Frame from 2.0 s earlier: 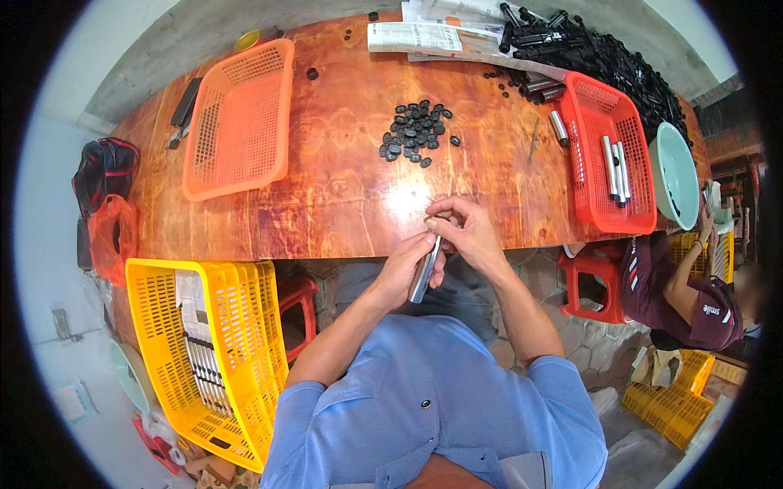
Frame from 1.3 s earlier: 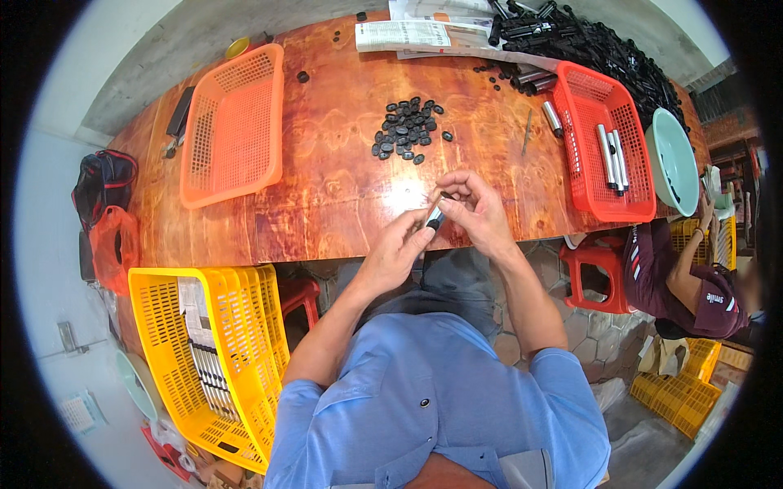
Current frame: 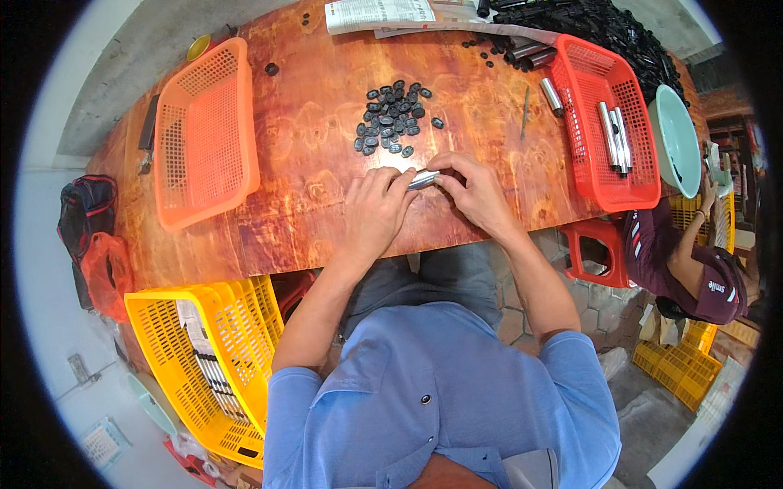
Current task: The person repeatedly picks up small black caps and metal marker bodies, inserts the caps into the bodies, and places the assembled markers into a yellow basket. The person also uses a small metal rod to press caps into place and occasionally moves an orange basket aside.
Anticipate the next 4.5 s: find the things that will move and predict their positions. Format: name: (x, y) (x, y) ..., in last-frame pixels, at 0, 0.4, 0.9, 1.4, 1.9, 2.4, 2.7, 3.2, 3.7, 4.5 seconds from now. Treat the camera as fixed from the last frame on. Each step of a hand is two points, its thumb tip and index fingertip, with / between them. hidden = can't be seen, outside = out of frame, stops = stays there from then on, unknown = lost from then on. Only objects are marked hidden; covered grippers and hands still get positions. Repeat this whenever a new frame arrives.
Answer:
silver metal marker body: (399, 188) (399, 190) (398, 189) (398, 191) (400, 191) (371, 186) (373, 203) (381, 208) (387, 207) (397, 212)
left hand: (414, 196)/(412, 173) (414, 197)/(413, 174) (412, 198)/(411, 175) (411, 200)/(413, 176) (415, 198)/(412, 177) (374, 166)/(381, 160) (367, 176)/(386, 177) (380, 180)/(394, 186) (381, 175)/(403, 183) (407, 229)/(406, 194)
right hand: (439, 179)/(436, 170) (417, 138)/(427, 126) (419, 141)/(440, 106) (417, 141)/(434, 103) (416, 140)/(437, 104) (424, 126)/(445, 110) (420, 130)/(438, 112) (420, 130)/(439, 112) (422, 132)/(440, 111) (435, 129)/(447, 116)

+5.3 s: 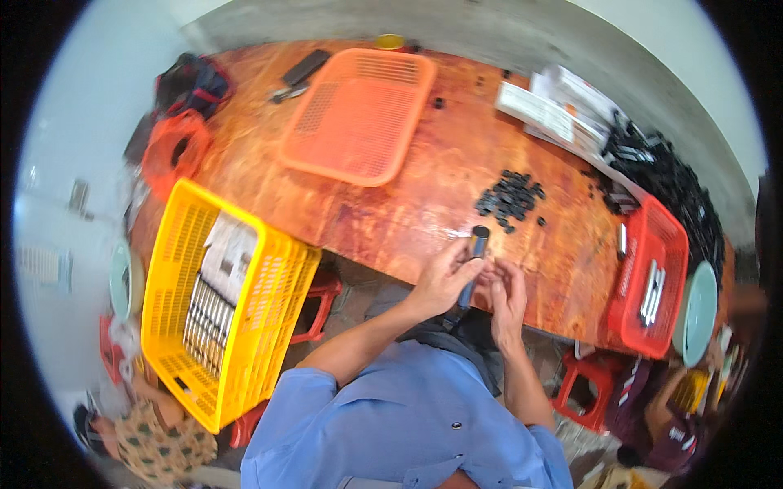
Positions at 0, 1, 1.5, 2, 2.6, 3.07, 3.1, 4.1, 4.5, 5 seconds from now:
silver metal marker body: (472, 267) (245, 288) (260, 329) (257, 342) hidden hidden hidden hidden hidden hidden
silver metal marker body: (647, 289) hidden hidden hidden hidden hidden hidden (638, 273) (563, 285) (509, 271)
left hand: (479, 259)/(484, 253) (247, 303)/(234, 290) (261, 337)/(257, 332) (261, 353)/(251, 351) (222, 305)/(213, 304) (438, 283)/(436, 261) (440, 277)/(441, 252) (425, 257)/(427, 237) (504, 282)/(509, 254) (519, 264)/(525, 247)
right hand: (491, 280)/(495, 260) (389, 281)/(382, 252) (414, 239)/(414, 224) (416, 239)/(417, 225) (416, 239)/(414, 227) (459, 273)/(457, 263) (467, 276)/(465, 266) (635, 292)/(645, 288) (569, 316)/(557, 290) (513, 297)/(502, 290)

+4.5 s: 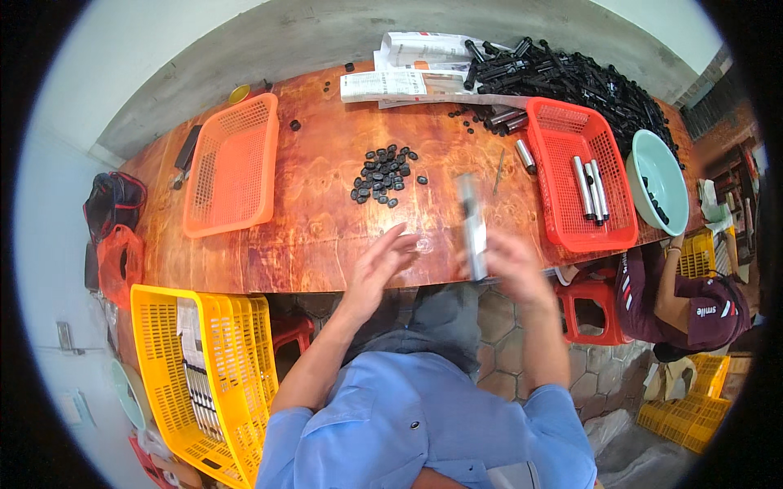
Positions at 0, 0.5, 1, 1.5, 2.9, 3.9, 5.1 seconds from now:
silver metal marker body: (472, 227) (416, 240) (351, 211) (354, 205) (370, 210) (350, 215) (378, 226)
small black oval cap: (393, 203) (393, 202) (394, 201) (402, 200) (364, 194) (342, 200) hidden
left hand: (396, 252)/(401, 224) (413, 228)/(420, 211) (348, 195)/(353, 192) (347, 192)/(355, 181) (371, 202)/(378, 180) (337, 190)/(362, 190) (387, 232)/(387, 205)
right hand: (484, 254)/(466, 235) (427, 261)/(417, 260) (400, 204)/(405, 192) (404, 192)/(404, 190) (375, 199)/(371, 184) (397, 221)/(399, 205) (414, 201)/(408, 195)

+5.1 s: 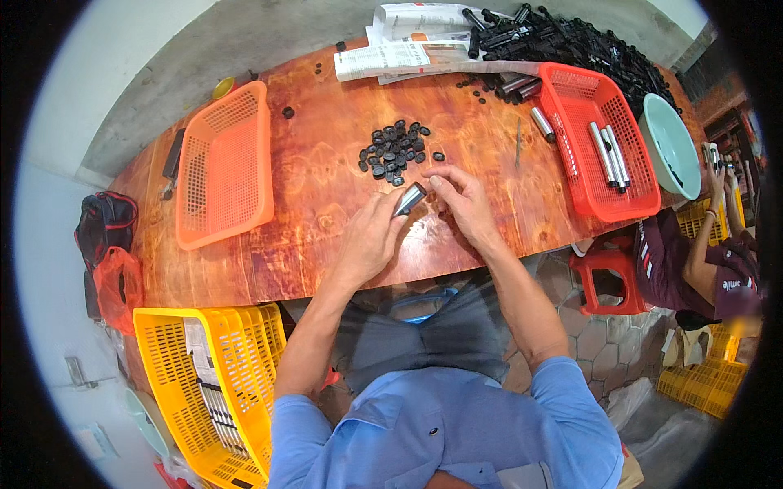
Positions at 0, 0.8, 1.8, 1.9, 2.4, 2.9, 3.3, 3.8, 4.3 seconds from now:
silver metal marker body: (394, 213) (400, 224) (398, 224) (398, 225) (400, 231) (399, 219) (408, 238) (410, 235) (347, 253)
left hand: (404, 218)/(401, 188) (413, 230)/(416, 204) (414, 233)/(417, 210) (415, 234)/(416, 211) (415, 243)/(415, 219) (414, 229)/(412, 205) (409, 245)/(416, 226) (420, 249)/(412, 221) (353, 261)/(330, 251)
right hand: (431, 181)/(423, 176) (441, 210)/(437, 202) (421, 178)/(427, 172) (418, 177)/(426, 171) (425, 181)/(429, 179) (430, 167)/(434, 172) (444, 158)/(442, 171) (442, 159)/(441, 169) (448, 157)/(446, 165)

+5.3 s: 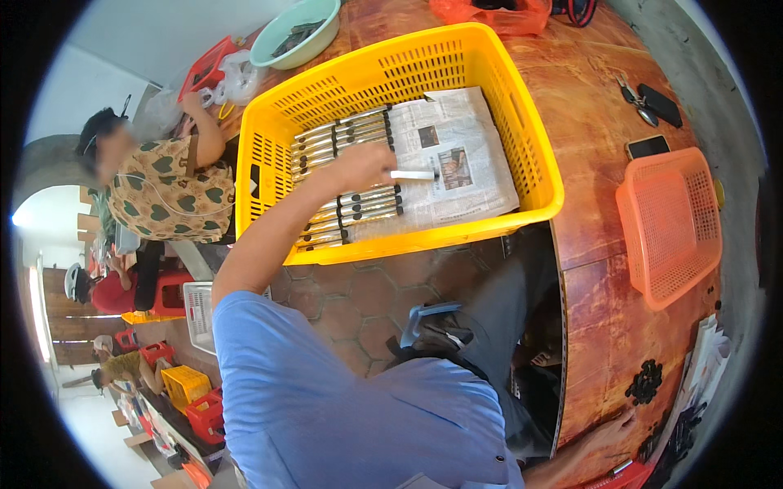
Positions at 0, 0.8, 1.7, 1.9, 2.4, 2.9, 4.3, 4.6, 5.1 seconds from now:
silver metal marker body: (398, 175) (377, 224) (375, 224) (375, 224) hidden hidden hidden hidden hidden
silver metal marker body: outside outside outside outside outside outside (612, 378) (606, 381) (603, 386)
small black oval cap: (633, 402) (633, 402) (633, 402) (633, 402) (633, 402) (633, 402) (633, 402) (632, 399) (611, 401)
left hand: (396, 179)/(391, 168) (372, 236)/(357, 222) (357, 196)/(353, 192) (372, 172)/(367, 166) (566, 359)/(568, 354) (593, 365)/(590, 359) (620, 387)/(624, 382) (612, 387)/(616, 384) (611, 390)/(618, 385)
right hand: (632, 411)/(631, 410) (637, 410)/(634, 412) (633, 410)/(632, 412) (627, 407)/(627, 405) (615, 407)/(615, 406) outside (599, 409)/(602, 403) (628, 396)/(634, 399) (615, 403)/(617, 402)

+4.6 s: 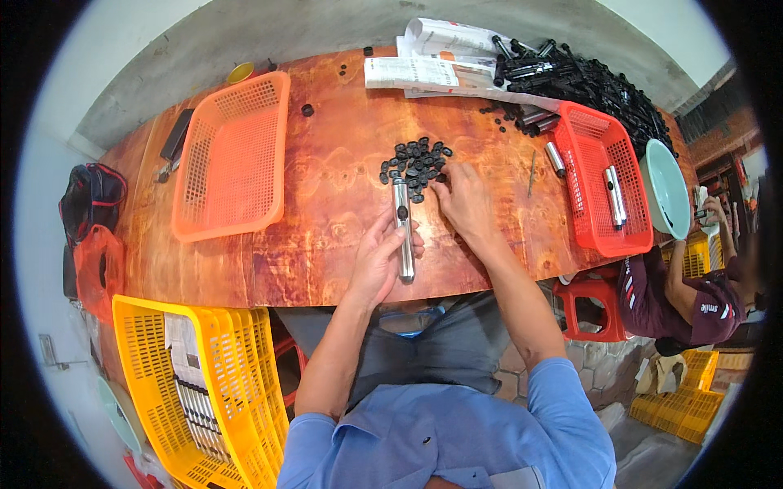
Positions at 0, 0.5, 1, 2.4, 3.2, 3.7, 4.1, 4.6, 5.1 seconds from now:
silver metal marker body: (403, 230) (409, 232) (408, 232) (411, 236) (403, 246) (406, 244) (387, 242) (414, 232) (415, 235)
small black oval cap: (440, 178) (439, 210) (443, 209) (415, 217) hidden hidden (382, 221) hidden hidden
left hand: (403, 226)/(408, 214) (407, 227)/(413, 208) (407, 227)/(412, 208) (410, 227)/(416, 204) (395, 216)/(419, 228) (400, 218)/(419, 226) (381, 220)/(398, 216) (420, 242)/(425, 213) (424, 246)/(432, 219)
right hand: (439, 183)/(446, 171) (445, 202)/(447, 196) (442, 216)/(451, 203) (422, 228)/(419, 212) (436, 249)/(438, 231) (437, 245)/(438, 231) (436, 245)/(437, 232) (451, 215)/(446, 208) (452, 224)/(449, 219)

